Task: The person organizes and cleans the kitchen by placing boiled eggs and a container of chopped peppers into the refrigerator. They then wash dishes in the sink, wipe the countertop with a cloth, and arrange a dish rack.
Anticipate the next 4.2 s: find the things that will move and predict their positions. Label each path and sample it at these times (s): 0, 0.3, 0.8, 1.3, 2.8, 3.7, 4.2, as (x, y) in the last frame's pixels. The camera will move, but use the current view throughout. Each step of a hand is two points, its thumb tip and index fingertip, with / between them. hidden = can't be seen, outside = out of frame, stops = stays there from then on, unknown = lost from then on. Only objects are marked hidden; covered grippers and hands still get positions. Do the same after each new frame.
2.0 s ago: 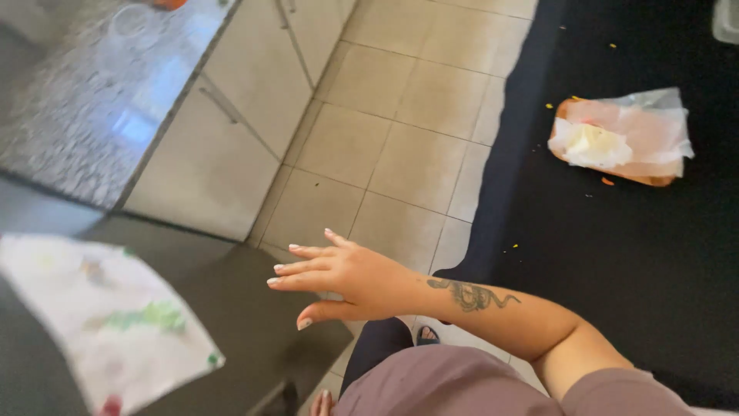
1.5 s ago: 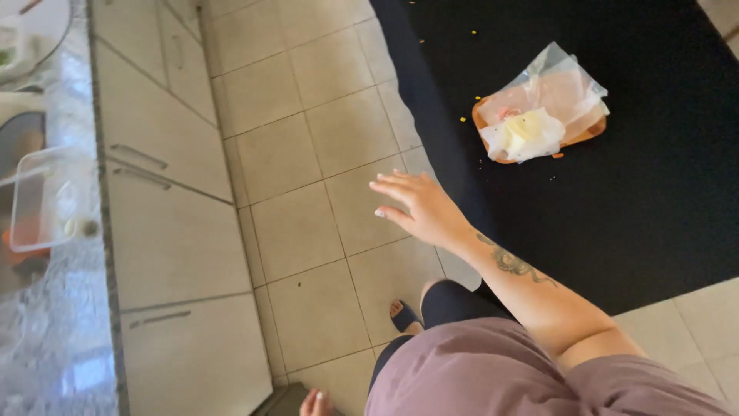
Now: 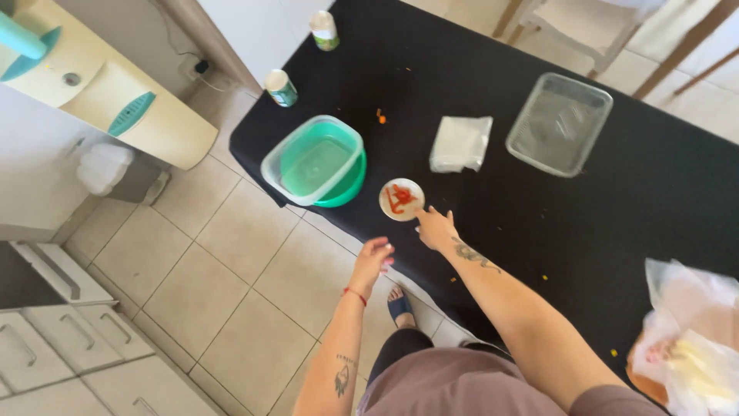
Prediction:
small white bowl: (402, 199) (397, 199) (345, 404) outside outside outside outside
red pepper strips: (400, 198) (393, 201) outside outside hidden hidden hidden
left hand: (391, 247)/(387, 241) (367, 267)/(366, 261) outside outside outside outside outside
right hand: (419, 229)/(414, 216) (414, 225)/(417, 220) outside outside outside outside outside

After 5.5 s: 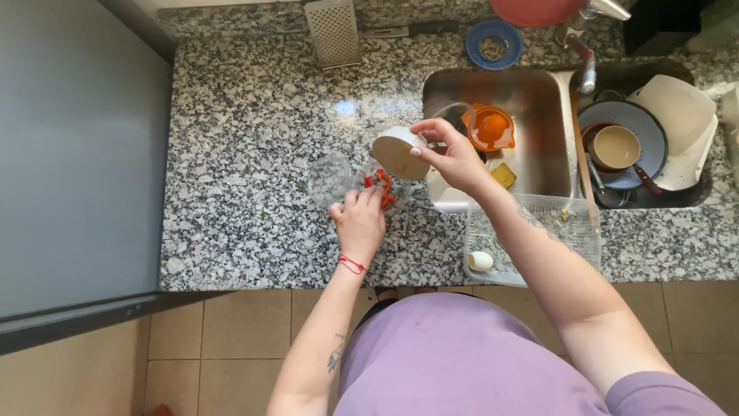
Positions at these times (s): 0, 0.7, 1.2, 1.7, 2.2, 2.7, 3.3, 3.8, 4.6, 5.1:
small white bowl: (401, 154) (501, 160) (522, 161) (522, 161) (522, 161) (522, 161) (522, 161) hidden hidden hidden
red pepper strips: (380, 188) (379, 193) (383, 184) (428, 189) (475, 186) (487, 184) (365, 237) outside outside outside
round clear plastic container: (382, 191) (382, 191) (383, 185) (425, 187) (470, 185) (481, 184) (368, 235) (185, 404) outside outside
round clear plastic lid: (331, 180) (327, 172) (387, 180) (435, 182) (489, 180) (498, 178) (365, 239) outside outside outside
dark gray refrigerator door: (104, 317) (104, 317) (104, 317) (104, 317) (104, 317) (104, 317) (104, 317) (104, 317) (104, 317) (19, 277)
left hand: (377, 208)/(382, 190) (331, 189)/(305, 200) (384, 207)/(367, 178) (414, 163)/(414, 155) (466, 157)/(467, 151) (480, 152)/(484, 147) (336, 228)/(336, 222) outside outside outside
right hand: (411, 149)/(413, 126) (506, 138)/(521, 131) (407, 182)/(414, 173) (447, 161)/(449, 150) (510, 153)/(505, 145) (512, 146)/(506, 143) (347, 212)/(343, 206) outside/(126, 411) outside outside

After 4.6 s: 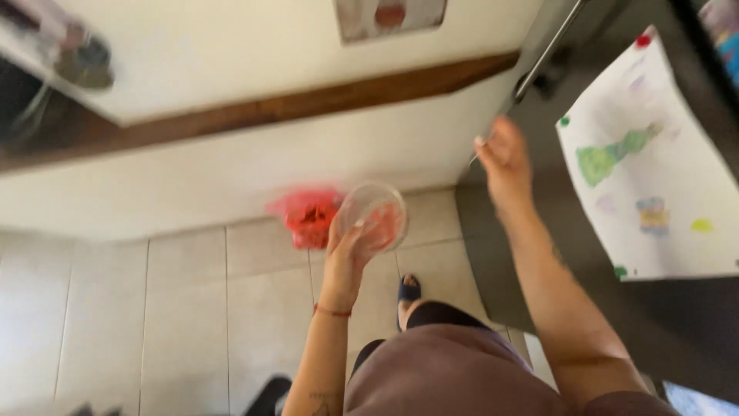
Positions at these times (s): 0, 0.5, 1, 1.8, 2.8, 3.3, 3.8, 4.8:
red pepper strips: (381, 225) (401, 84) (335, 29) (356, 230) (498, 256) (577, 213) hidden hidden
round clear plastic container: (374, 220) (402, 71) (339, 14) (366, 229) (506, 256) (578, 213) hidden hidden
round clear plastic lid: (373, 215) (399, 44) outside (357, 221) (513, 256) (585, 216) hidden hidden
dark gray refrigerator door: (600, 196) (596, 176) (489, 187) hidden outside outside outside outside
left hand: (362, 223)/(351, 200) (372, 50)/(389, 32) outside (337, 193)/(376, 198) (505, 239)/(509, 233) (594, 192)/(591, 212) (517, 225)/(522, 236) outside
right hand: (480, 147)/(500, 127) (514, 30)/(557, 12) (387, 165)/(402, 159) unknown

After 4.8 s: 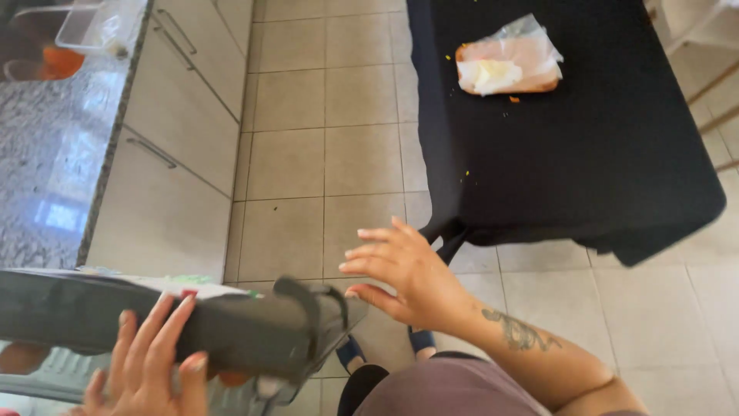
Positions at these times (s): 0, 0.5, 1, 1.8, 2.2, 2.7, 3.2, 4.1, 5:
dark gray refrigerator door: (185, 335) (122, 397) hidden hidden hidden hidden hidden hidden hidden
left hand: (192, 346)/(182, 302) outside unknown
right hand: (346, 296)/(342, 274) (293, 298)/(265, 277) (200, 147)/(181, 131) outside outside outside outside outside outside

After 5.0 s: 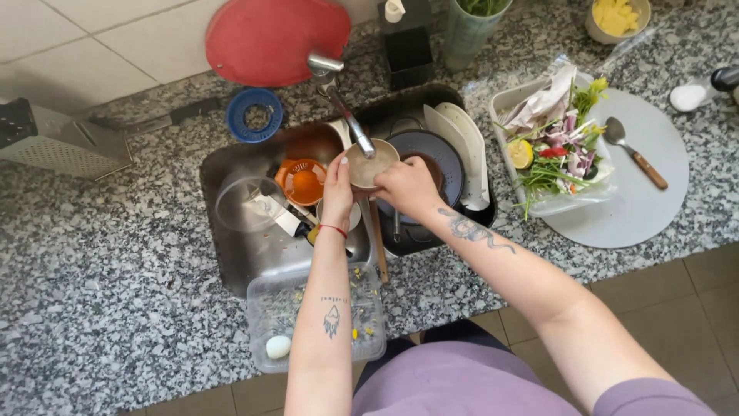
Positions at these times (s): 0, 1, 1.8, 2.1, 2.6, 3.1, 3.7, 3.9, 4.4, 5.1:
beige bowl: (372, 164) (405, 188) (411, 228) (391, 247) (545, 103) (529, 23) (526, 32) stops
peeled boiled egg: (278, 347) hidden hidden (383, 261) (539, 121) (526, 20) (524, 30) stops
clear ribbed rectangular plastic tray: (316, 315) (316, 315) (316, 315) (316, 315) (316, 315) (316, 315) (316, 315) (316, 315) (226, 240) (298, 264)
plastic container of vegetable scraps: (552, 143) (552, 143) (552, 143) (552, 143) (552, 143) (552, 143) (552, 143) (558, 145) (564, 158) (569, 158)
chrome faucet: (344, 110) (344, 110) (344, 110) (344, 110) (344, 110) (352, 115) (354, 122) stops
left hand: (342, 157)/(349, 151) (296, 349)/(290, 329) (280, 341)/(287, 325) (383, 278)/(391, 246) (391, 175)/(387, 153) (370, 76)/(338, 57) (271, 352)/(245, 375) (314, 367)/(312, 371) (249, 304)/(241, 311) (263, 311)/(259, 306)
right hand: (374, 191)/(377, 189) (423, 190)/(420, 186) (421, 255)/(420, 251) (415, 279)/(407, 276) (555, 143)/(551, 141) (544, 40)/(543, 31) (614, 167)/(617, 167) (600, 170)/(611, 176) (610, 190)/(613, 190) (624, 189)/(626, 169)

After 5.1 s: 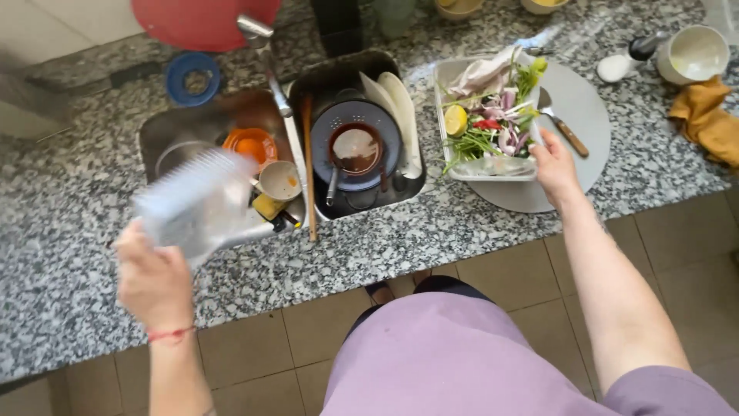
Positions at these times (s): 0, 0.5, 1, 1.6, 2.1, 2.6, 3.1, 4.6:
clear ribbed rectangular plastic tray: (196, 206) (434, 131) (460, 105) (471, 117) (471, 117) (471, 117) hidden hidden
plastic container of vegetable scraps: (488, 118) (537, 67) (464, 100) (467, 112) (467, 112) (467, 112) (467, 112) hidden
spoon with wooden handle: (561, 122) (561, 122) (561, 122) (550, 51) (561, 24) (349, 170) (296, 174) hidden
left hand: (158, 249)/(150, 241) (400, 133)/(384, 112) (425, 100)/(415, 102) (409, 133)/(406, 127) (348, 232)/(351, 229) (302, 247)/(302, 240) (250, 308)/(251, 301) outside
right hand: (533, 145)/(537, 126) (598, 99)/(605, 67) (519, 109)/(521, 101) (550, 77)/(563, 61) (561, 31)/(561, 27) (351, 181)/(360, 179) (299, 215)/(293, 188) outside

